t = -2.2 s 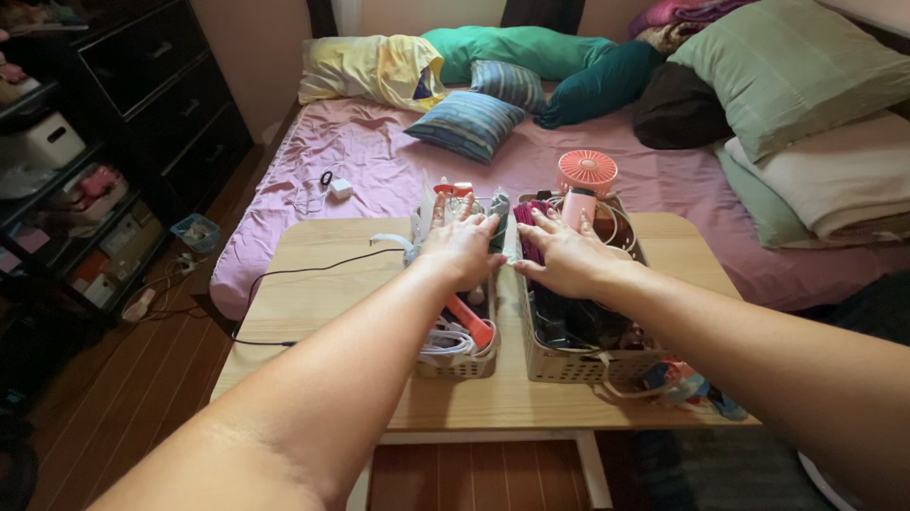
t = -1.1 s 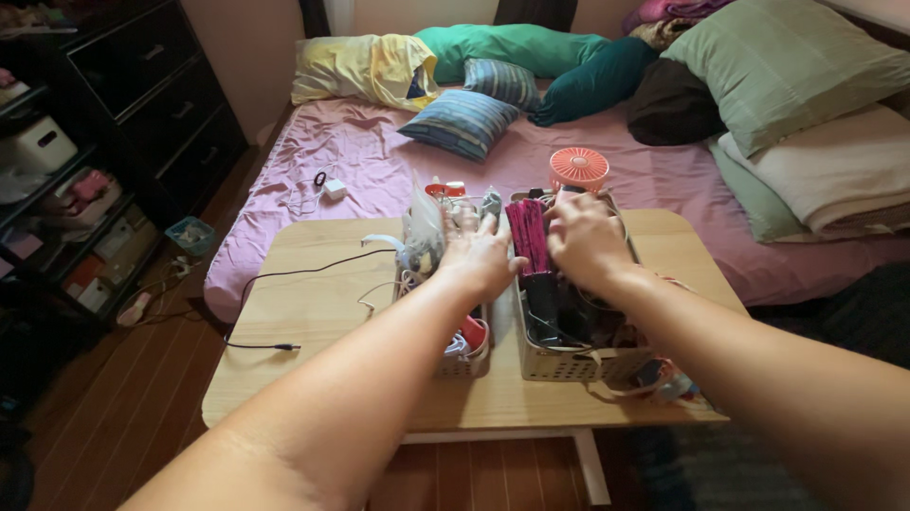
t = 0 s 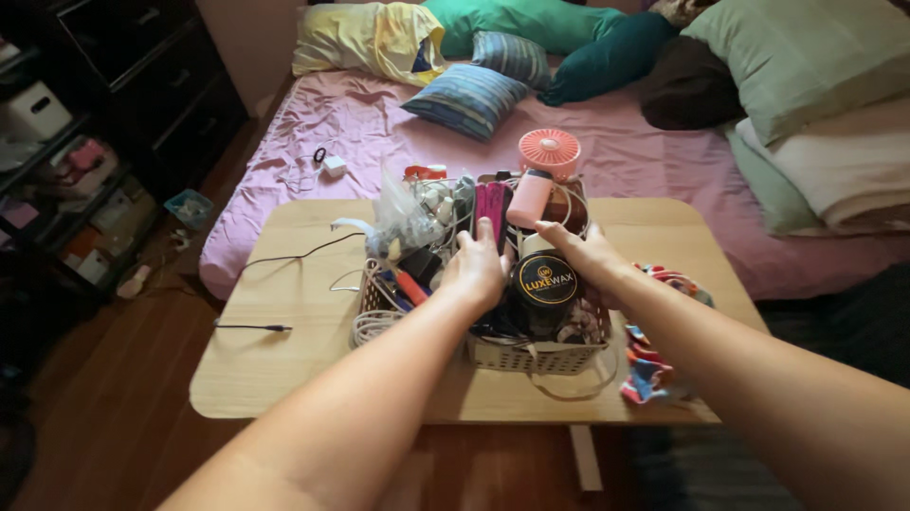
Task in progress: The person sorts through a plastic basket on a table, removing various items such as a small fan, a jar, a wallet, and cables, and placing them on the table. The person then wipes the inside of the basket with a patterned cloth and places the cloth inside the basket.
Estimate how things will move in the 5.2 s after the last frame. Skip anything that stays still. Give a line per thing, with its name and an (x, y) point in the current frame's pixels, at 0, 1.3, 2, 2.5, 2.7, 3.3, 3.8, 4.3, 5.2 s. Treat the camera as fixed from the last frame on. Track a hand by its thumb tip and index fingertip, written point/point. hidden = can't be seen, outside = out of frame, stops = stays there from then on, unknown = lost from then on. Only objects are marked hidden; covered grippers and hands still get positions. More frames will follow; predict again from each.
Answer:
beige perforated plastic basket: (537, 284) (419, 282) stops
small basket filled with cables and a plastic bag: (412, 270) (299, 281) stops
pink handheld fan: (542, 168) (542, 168) (542, 168) (542, 168) (542, 168) (542, 168) (542, 168) (444, 163) (686, 178)
black Luxewax jar: (545, 290) (421, 313) (519, 205) (619, 243) (614, 243) (612, 225) stops
small white item with pink ribbon: (586, 326) (586, 326) (586, 326) (470, 312) (460, 303) (517, 246) (618, 301) (592, 288) (620, 268)
colorful patterned cloth: (658, 341) (506, 364) (511, 347) stops
left hand: (507, 255)/(481, 219) (443, 325)/(435, 287) (546, 193)/(506, 106) (473, 271)/(459, 234) (462, 265)/(451, 244) (534, 179)/(519, 155) (523, 259)/(510, 230) (441, 202)/(424, 177) (645, 237)/(623, 210)
right hand: (543, 228)/(560, 229) (492, 313)/(502, 301) (513, 230)/(542, 176) (601, 253)/(649, 228) (595, 249)/(661, 210) (494, 207)/(514, 148) (597, 272)/(626, 222) (578, 297)/(580, 254) (658, 203)/(657, 214)

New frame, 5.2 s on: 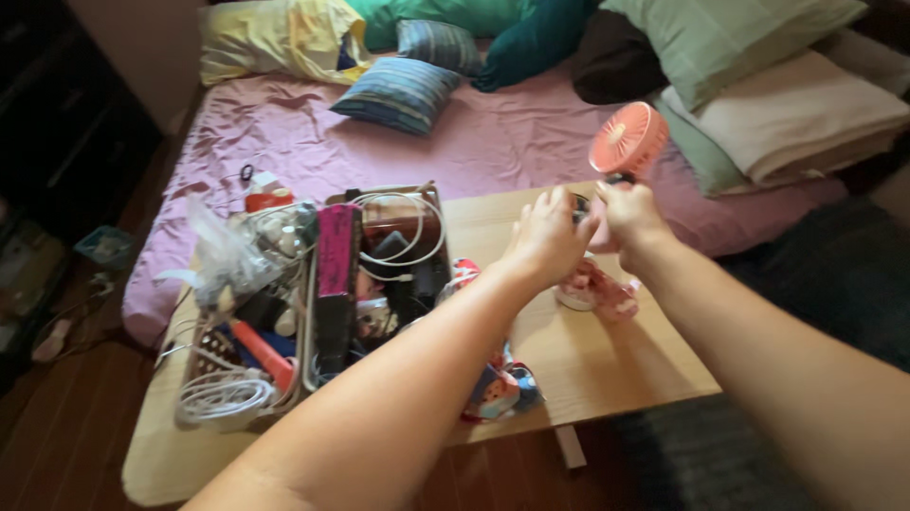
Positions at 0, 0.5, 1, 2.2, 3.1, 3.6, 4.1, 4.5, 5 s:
pink handheld fan: (623, 163) (621, 243) stops
magenta and black hair straightener: (336, 273) (336, 273) (336, 273) (393, 262) (599, 139) (626, 231) (593, 245) (590, 224) (590, 224)
looped white cable: (401, 230) (401, 230) (401, 230) (401, 230) (553, 291) (560, 311) (508, 226) (500, 236) (490, 248)
left hand: (593, 224)/(569, 199) (500, 318)/(496, 305) (570, 218)/(547, 192) (432, 240)/(381, 228) (517, 232)/(469, 200) (525, 226)/(532, 208) (533, 264)/(507, 228) (401, 216)/(371, 200) (406, 266)/(354, 239)
right hand: (600, 185)/(601, 196) (610, 252)/(617, 263) (569, 253)/(550, 234) (448, 272)/(442, 247) (574, 213)/(575, 207) (605, 268)/(633, 257) (575, 289)/(593, 262) (431, 252)/(430, 238) (398, 300)/(436, 264)

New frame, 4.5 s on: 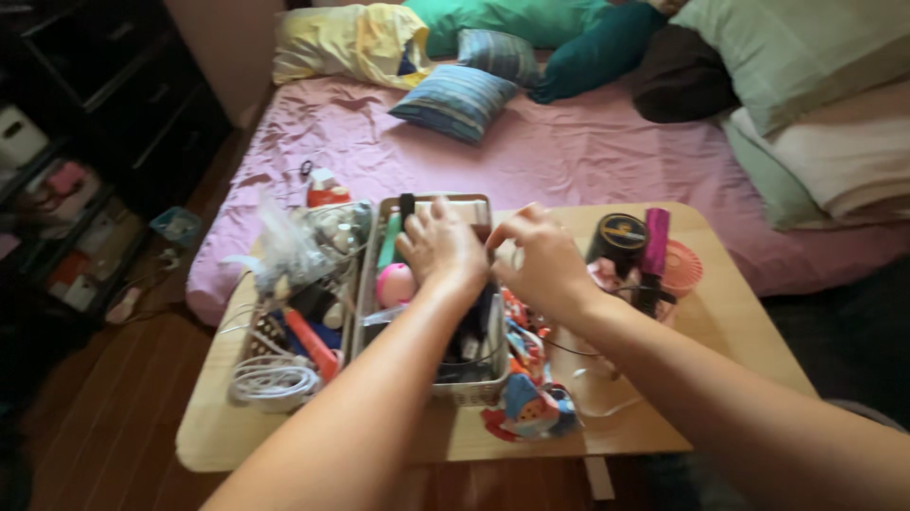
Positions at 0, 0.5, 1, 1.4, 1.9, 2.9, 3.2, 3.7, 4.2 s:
black box device with power adapter: hidden hidden hidden hidden (509, 231) (634, 284) (615, 282) (600, 296) (600, 296)
looped white cable: (563, 252) (548, 262) stops
left hand: (470, 224)/(442, 205) (469, 272)/(420, 241) (466, 265)/(419, 261) (462, 259)/(424, 268) (474, 216)/(441, 235) (599, 305)/(577, 283) (540, 220)/(538, 212) (459, 259)/(458, 203) (464, 266)/(450, 197)
right hand: (499, 262)/(499, 248) (459, 306)/(499, 274) (455, 309)/(475, 292) (464, 305)/(475, 265) (521, 225)/(536, 216) (645, 278)/(662, 264) (604, 288)/(655, 248) (490, 233)/(483, 195) (490, 251)/(481, 190)

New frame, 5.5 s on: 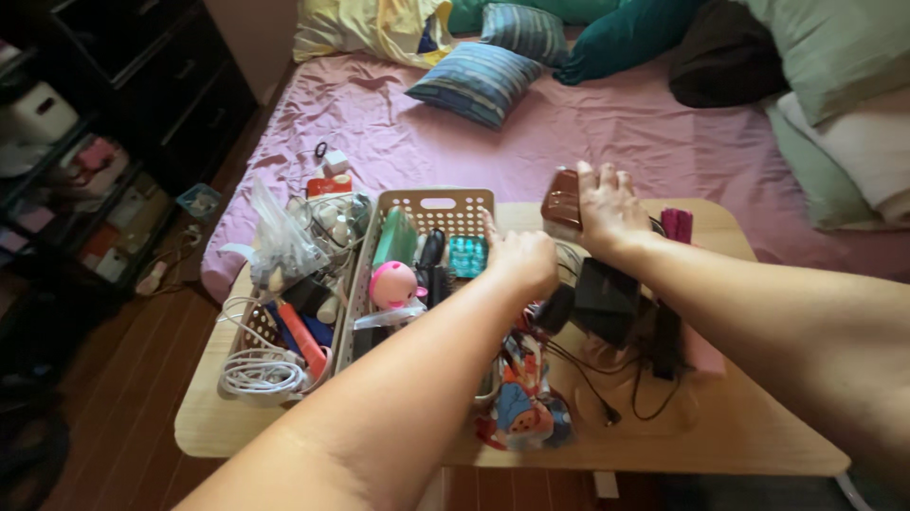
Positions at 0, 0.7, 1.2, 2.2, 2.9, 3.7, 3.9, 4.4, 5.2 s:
bunch of green box, pink round toy and clear packet: (392, 284) (380, 259) (403, 279) (425, 244) (714, 241) (730, 313) (722, 316) (688, 330) (641, 298)
black hairbrush: (434, 270) (434, 270) (417, 309) (443, 268) (773, 249) (731, 350) (716, 337) (721, 333) (721, 295)
left hand: (538, 279)/(534, 262) (431, 228)/(414, 204) (418, 269)/(408, 253) (450, 200)/(431, 181) (778, 149)/(724, 133) (727, 248)/(712, 235) (724, 255)/(704, 239) (690, 259)/(673, 247) (536, 190)/(525, 183)
right hand: (570, 238)/(586, 167) (489, 207)/(480, 192) (412, 286)/(415, 283) (425, 201)/(427, 210) (729, 179)/(717, 176) (730, 291)/(725, 288) (719, 295)/(721, 292) (716, 286)/(726, 293) (622, 195)/(620, 179)

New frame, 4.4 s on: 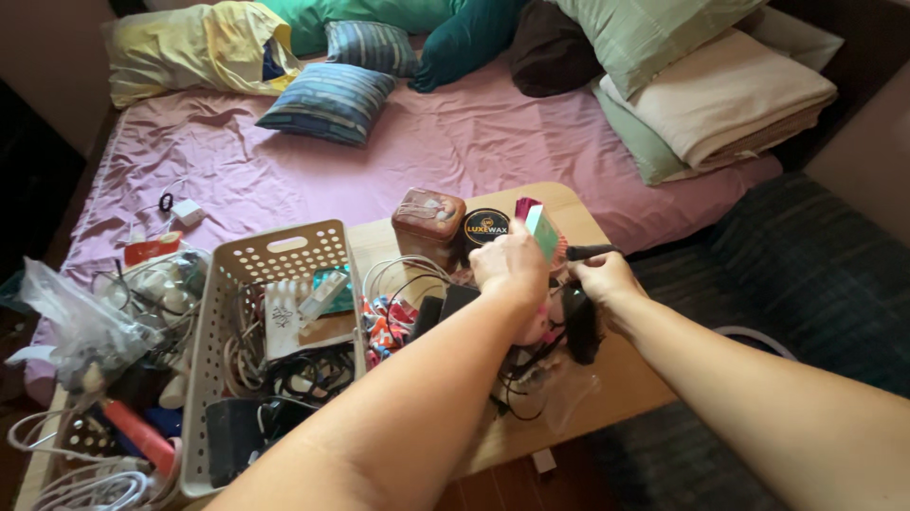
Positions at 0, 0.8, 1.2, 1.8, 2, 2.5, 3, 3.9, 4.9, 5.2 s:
bunch of green box, pink round toy and clear packet: (537, 315) (502, 319) stops
black hairbrush: (580, 305) (582, 269) stops
flat white box with printed pictures: (303, 315) (303, 315) (317, 324) (319, 253) (320, 245) (384, 190) (581, 213) (656, 321) hidden hidden
left hand: (531, 247)/(516, 238) (360, 217)/(350, 212) (278, 299)/(256, 316) (291, 269)/(279, 273) (318, 330)/(305, 319) (366, 220)/(361, 223) (543, 243)/(534, 240) (648, 377)/(642, 324) (475, 241)/(468, 220) (294, 314)/(281, 305)
right hand: (570, 262)/(581, 266) (444, 204)/(437, 189) (277, 315)/(272, 318) (296, 295)/(321, 281) (300, 284)/(319, 282) (380, 205)/(376, 192) (587, 225)/(586, 224) (674, 335)/(661, 323) (479, 171)/(481, 152) (274, 313)/(266, 297)

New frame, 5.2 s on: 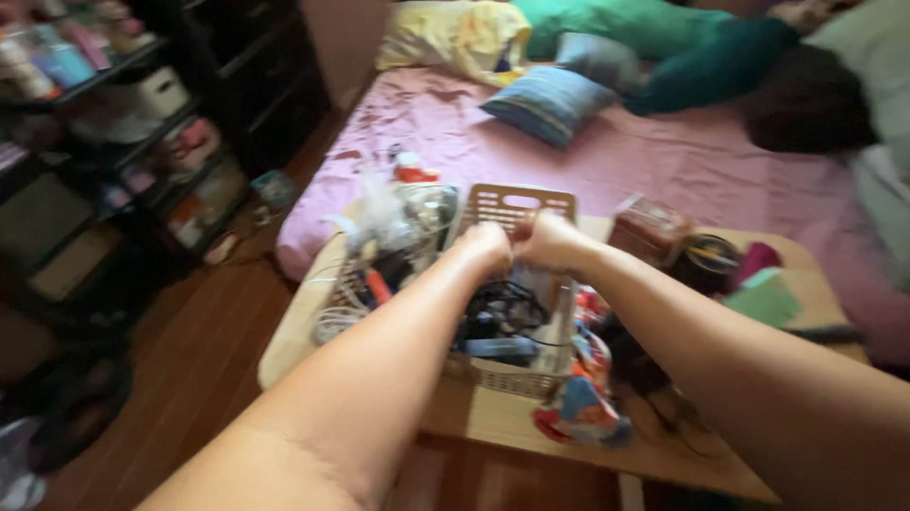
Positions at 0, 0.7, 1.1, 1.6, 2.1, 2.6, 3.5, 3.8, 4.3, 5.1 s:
bundle of black devices and cables: (500, 326) (485, 325) (477, 331) (480, 334) (503, 331) (588, 181) (771, 303) (772, 308) (804, 325) (753, 311)
left hand: (511, 265)/(498, 253) (469, 335)/(486, 311) (461, 339)/(486, 308) (466, 348)/(488, 310) (478, 341)/(492, 296) (575, 178)/(540, 136) (704, 276)/(657, 258) (716, 276)/(690, 262) (770, 283)/(749, 255) (713, 226)/(695, 197)
right hand: (512, 256)/(505, 241) (493, 370)/(465, 299) (496, 362)/(470, 303) (499, 362)/(469, 321) (505, 346)/(483, 308) (613, 222)/(596, 156) (791, 311)/(795, 282) (802, 315)/(818, 278) (818, 312)/(830, 297) (733, 221)/(733, 213)

